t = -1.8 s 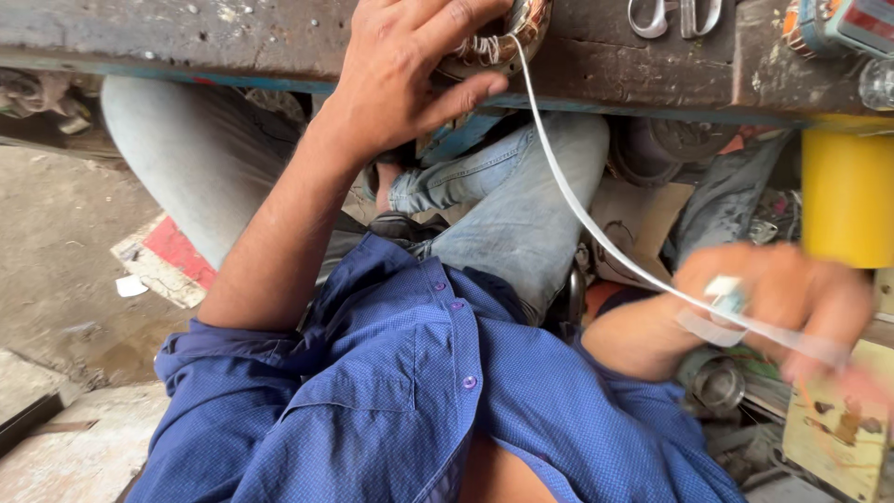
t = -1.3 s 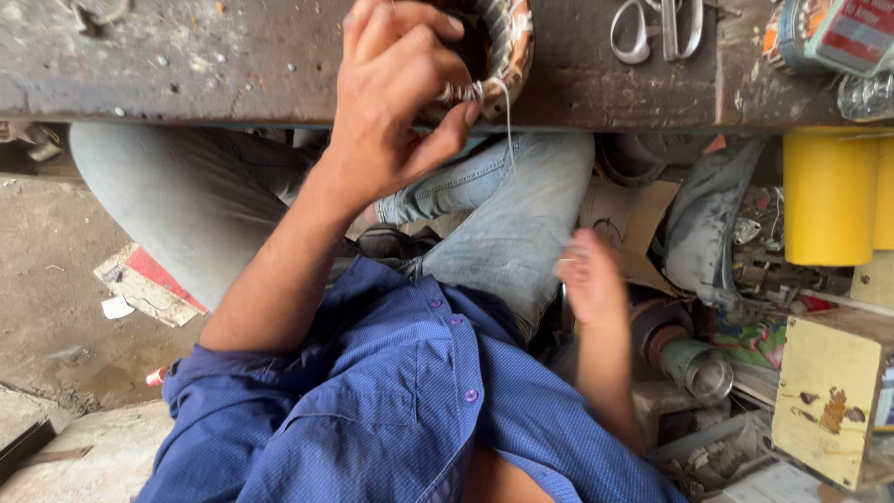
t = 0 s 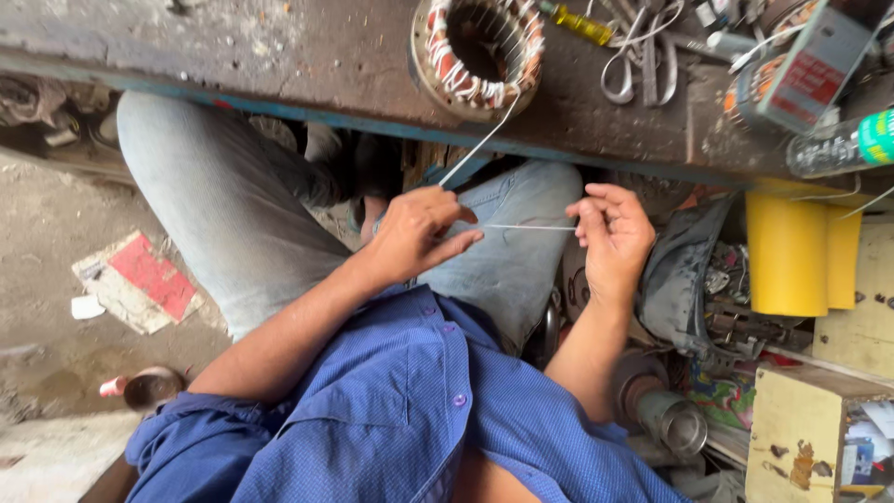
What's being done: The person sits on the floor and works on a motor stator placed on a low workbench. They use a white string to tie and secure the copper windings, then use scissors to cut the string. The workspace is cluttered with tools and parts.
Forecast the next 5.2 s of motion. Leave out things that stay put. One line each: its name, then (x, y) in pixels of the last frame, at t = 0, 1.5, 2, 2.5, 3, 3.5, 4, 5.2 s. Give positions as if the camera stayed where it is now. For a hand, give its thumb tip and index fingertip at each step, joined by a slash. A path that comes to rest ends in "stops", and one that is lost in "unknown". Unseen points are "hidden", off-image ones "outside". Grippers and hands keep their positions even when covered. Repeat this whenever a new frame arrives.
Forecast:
motor stator with copper windings: (476, 49) (476, 49) (476, 49) (493, 49) stops
white string: (454, 179) (450, 161) (443, 173) (478, 209) (457, 216) (478, 206) (414, 227) (423, 226)
copper wire needle: hidden (501, 208) (614, 170) (554, 175) (540, 166) (543, 158) (520, 160) (540, 190)
left hand: (481, 240)/(469, 223) (471, 207)/(464, 204) (460, 178)/(458, 168) (498, 102)/(503, 86) (471, 119)/(501, 97) (488, 114)/(502, 79) (473, 111)/(489, 97) (485, 102)/(495, 91)
right hand: (584, 204)/(591, 189) (566, 230)/(554, 244) (620, 230)/(610, 206) (549, 230)/(587, 223) (549, 228)/(548, 216) (549, 211)/(555, 196) (499, 204)/(503, 191) (533, 173)/(539, 154)

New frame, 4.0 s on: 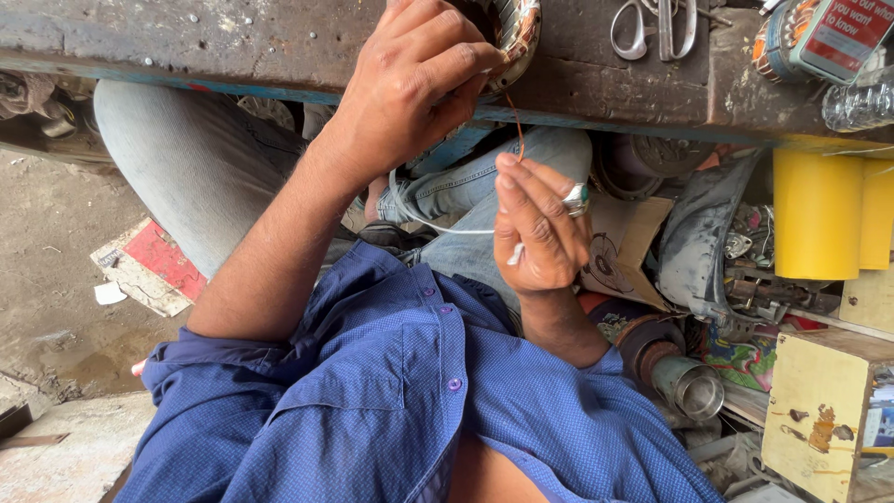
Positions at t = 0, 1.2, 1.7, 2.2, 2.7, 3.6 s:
motor stator with copper windings: (483, 25) (489, 21) (486, 20) (482, 20) (472, 18) (478, 6)
white string: (408, 212) (417, 212) (435, 216) (460, 205) (458, 191) (490, 151)
copper wire needle: (520, 137) (542, 169) (510, 145) (505, 137) (539, 135) hidden
left hand: (470, 84)/(486, 67) (482, 73)/(492, 60) (479, 73)/(495, 48) (487, 33)/(457, 44) (478, 36)/(456, 39) (497, 40)/(469, 43)
right hand: (499, 185)/(501, 172) (534, 151)/(540, 130) (482, 177)/(492, 161) (526, 185)/(506, 156) (553, 154)/(521, 139) (504, 101)/(526, 73)

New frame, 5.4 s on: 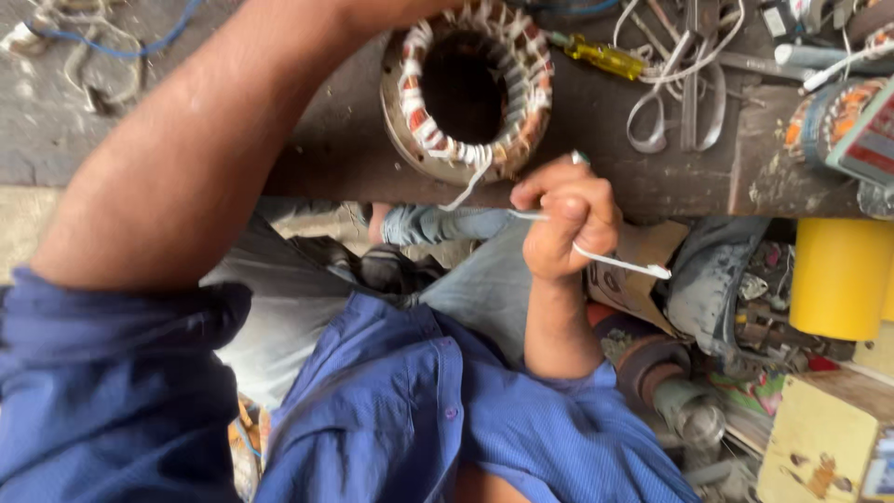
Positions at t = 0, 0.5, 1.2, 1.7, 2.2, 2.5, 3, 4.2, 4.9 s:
white string: (514, 214) (483, 217) (498, 216) (502, 224) (475, 189) (493, 291) (437, 220) (479, 248) (490, 253)
right hand: (576, 203)/(551, 201) (526, 185)/(525, 177) (507, 162)/(537, 172) (496, 167)/(527, 168) (476, 230)/(539, 130) (522, 157)/(554, 130) (469, 246)/(501, 209) (510, 215)/(516, 256) (588, 270)/(605, 253)

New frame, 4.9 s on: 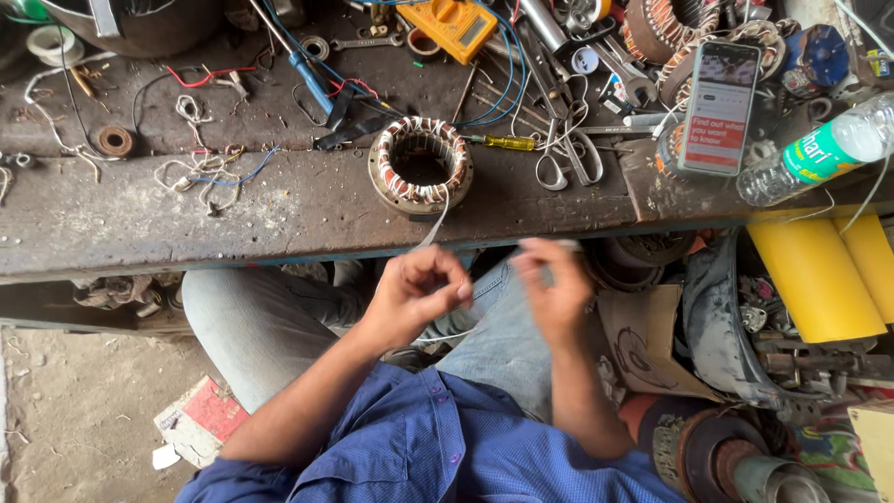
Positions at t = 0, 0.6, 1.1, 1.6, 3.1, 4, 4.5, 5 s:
white string: (432, 238) (436, 323) (439, 304) (403, 295) (406, 270) (464, 281) (494, 278) (503, 284)
copper wire needle: hidden (475, 302) (485, 250) (454, 221) (442, 220) hidden hidden hidden
left hand: (465, 291)/(461, 290) (460, 290)/(457, 292) (445, 204)/(425, 186) (432, 201)/(422, 194) (442, 194)/(436, 186) (517, 381)/(514, 388) (478, 355)/(483, 353) (482, 347)/(483, 347)
right hand: (523, 263)/(531, 247) (492, 308)/(487, 299) (500, 254)/(500, 245) (458, 223)/(460, 215) (443, 223)/(443, 209) (449, 254)/(454, 242) (474, 288)/(457, 276) (492, 228)/(471, 277)

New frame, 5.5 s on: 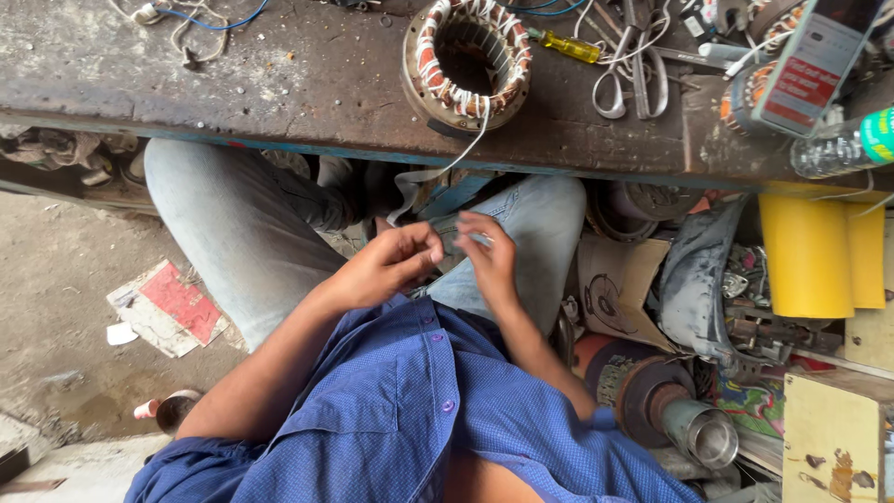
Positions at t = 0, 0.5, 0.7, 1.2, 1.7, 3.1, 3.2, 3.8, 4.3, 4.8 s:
white string: (412, 182) (461, 153) (460, 157) (470, 189) (456, 207) (457, 167) (485, 160) (545, 223) (491, 207) (446, 201)
copper wire needle: hidden hidden (463, 221) (511, 162) (508, 155) hidden hidden hidden hidden hidden
left hand: (439, 257)/(436, 262) (448, 193)/(450, 214) (426, 167)/(446, 175) (478, 108)/(479, 78) (461, 111)/(472, 80) (483, 59)/(484, 47) (489, 115)/(489, 108) (490, 339)/(500, 339) (450, 268)/(463, 265) (471, 125)/(478, 69)
right hand: (465, 233)/(465, 225) (444, 244)/(458, 209) (452, 239)/(455, 229) (529, 211)/(522, 203) (530, 179)/(517, 177) (485, 172)/(503, 148) (486, 190)/(493, 172) (561, 247)/(530, 196) (578, 276)/(513, 249) (417, 241)/(420, 219)

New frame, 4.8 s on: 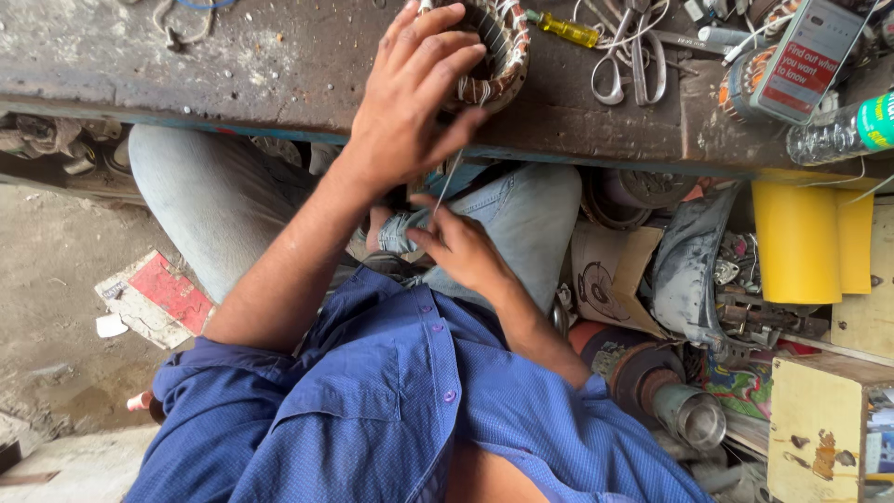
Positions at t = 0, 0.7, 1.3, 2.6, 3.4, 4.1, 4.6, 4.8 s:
motor stator with copper windings: (468, 49) (466, 45) (470, 51) (465, 71) (460, 78) stops
white string: (446, 189) (503, 188) (473, 157) (464, 159) (477, 185) (506, 185) (452, 165) (449, 176)
copper wire needle: hidden (546, 319) (516, 249) (539, 234) (543, 278) (586, 280) hidden hidden
left hand: (472, 109)/(481, 50) (484, 94)/(464, 76) (472, 118)/(483, 59) (464, 130)/(454, 92) (473, 230)/(473, 192) (413, 173)/(415, 165) (482, 291)/(477, 272) (465, 303)/(461, 287)
right hand: (416, 228)/(419, 206) (564, 277)/(510, 273) (520, 171)/(492, 209) (518, 170)/(490, 217) (541, 246)/(474, 257) (605, 212)/(549, 211) (438, 270)/(433, 247) (442, 275)/(435, 254)

